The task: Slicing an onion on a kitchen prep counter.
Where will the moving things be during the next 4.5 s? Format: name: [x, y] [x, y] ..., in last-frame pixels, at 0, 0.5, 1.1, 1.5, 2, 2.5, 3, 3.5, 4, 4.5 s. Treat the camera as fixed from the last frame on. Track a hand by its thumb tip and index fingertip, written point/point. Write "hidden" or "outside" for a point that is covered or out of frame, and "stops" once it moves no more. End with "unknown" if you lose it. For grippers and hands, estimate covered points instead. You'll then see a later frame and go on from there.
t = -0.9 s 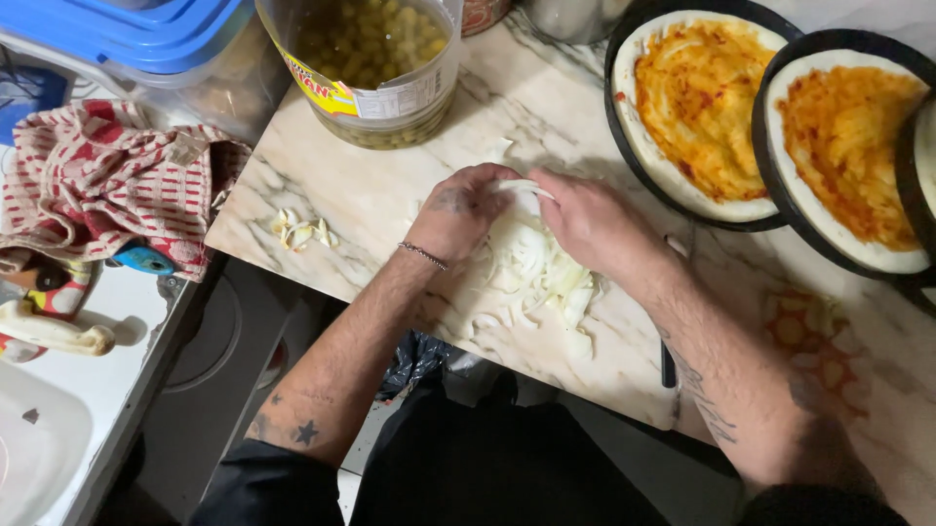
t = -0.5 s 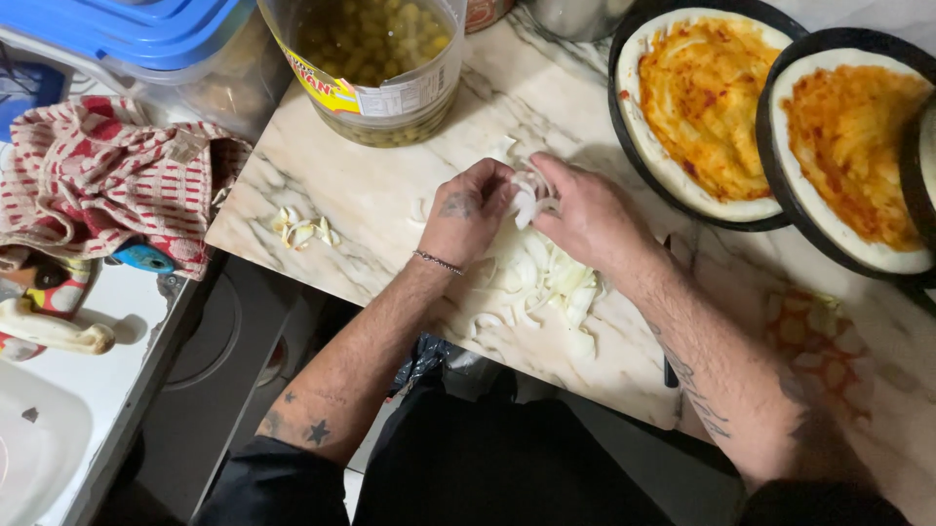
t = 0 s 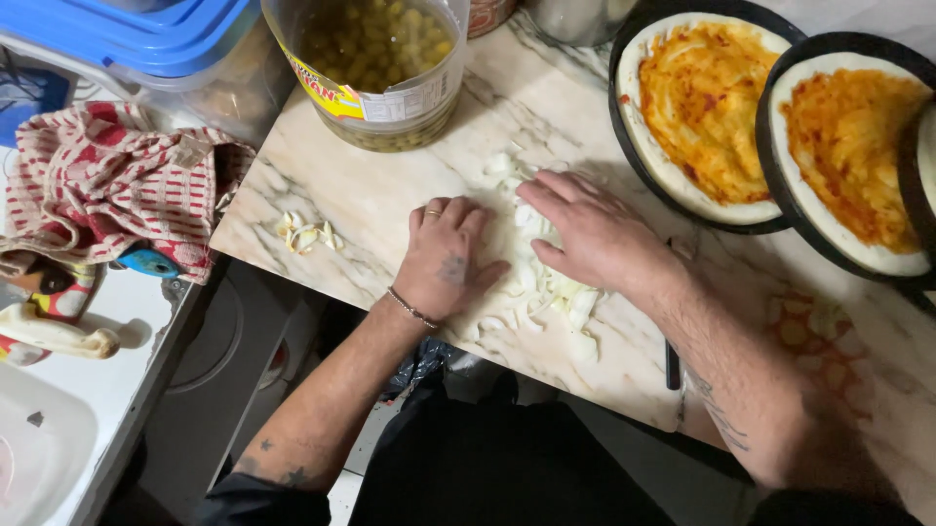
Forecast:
pile of sliced white onion: [529, 251] [544, 239] [555, 247] [546, 252] [550, 248] [545, 252] [543, 257] [537, 238] [545, 232] [541, 223]
left hand: [496, 255]/[493, 212] [529, 280]/[507, 169] [509, 225]/[529, 177] [542, 266]/[538, 194] [548, 200]/[537, 175] [534, 216]/[530, 189] [532, 196]/[532, 182] [485, 238]/[487, 210] [549, 324]/[504, 203] [562, 293]/[560, 241]
right hand: [539, 236]/[530, 185] [564, 248]/[584, 161] [593, 212]/[580, 171] [558, 236]/[568, 177] [573, 193]/[564, 153] [566, 229]/[559, 188] [554, 221]/[554, 189] [565, 269]/[573, 227] [589, 289]/[574, 252] [583, 284]/[578, 253]

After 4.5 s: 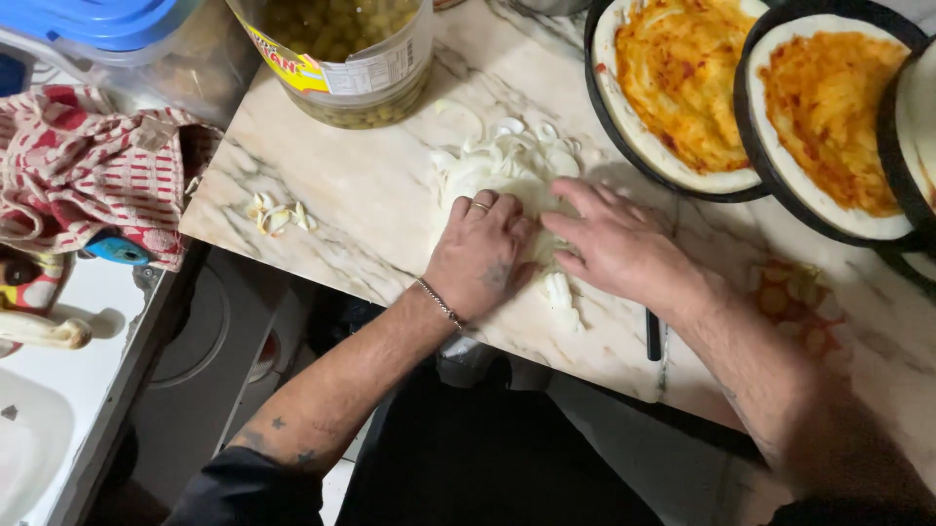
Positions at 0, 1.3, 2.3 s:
left hand: [537, 267]/[532, 215] [526, 190]/[508, 187] [455, 210]/[446, 167]
right hand: [559, 257]/[552, 226] [531, 220]/[530, 171] [538, 204]/[544, 186]

